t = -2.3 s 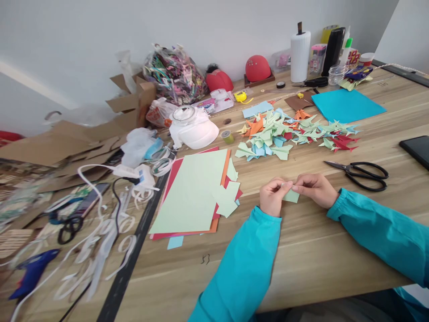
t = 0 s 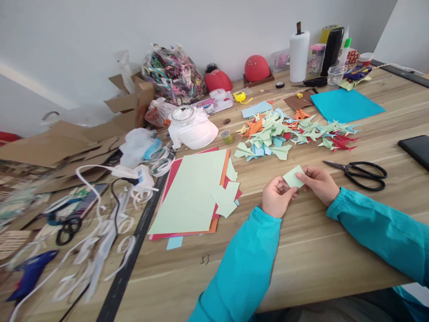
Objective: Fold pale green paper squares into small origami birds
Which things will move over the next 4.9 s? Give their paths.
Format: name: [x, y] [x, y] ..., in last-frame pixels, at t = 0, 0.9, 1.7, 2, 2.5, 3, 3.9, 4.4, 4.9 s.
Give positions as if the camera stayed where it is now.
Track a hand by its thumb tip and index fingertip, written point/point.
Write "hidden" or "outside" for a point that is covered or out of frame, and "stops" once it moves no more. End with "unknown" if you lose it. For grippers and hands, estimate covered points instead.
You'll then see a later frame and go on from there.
left hand: [301, 188]/[292, 183] [300, 190]/[289, 173] [294, 186]/[285, 171] [295, 186]/[287, 171] [293, 184]/[289, 179] [292, 184]/[288, 177] [286, 178]/[284, 181] [296, 182]/[295, 187] [296, 183]/[296, 192]
right hand: [296, 176]/[295, 178] [302, 167]/[299, 176] [299, 172]/[295, 174] [297, 178]/[294, 169] [296, 179]/[294, 176] [295, 180]/[294, 176] [295, 179]/[297, 180] [297, 176]/[297, 175] [297, 176]/[297, 175]

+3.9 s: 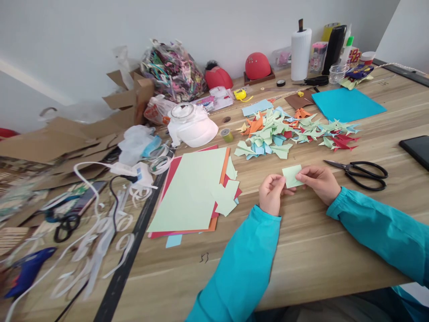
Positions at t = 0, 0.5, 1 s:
left hand: [286, 177]/[285, 180] [296, 181]/[295, 186] [297, 182]/[296, 192]

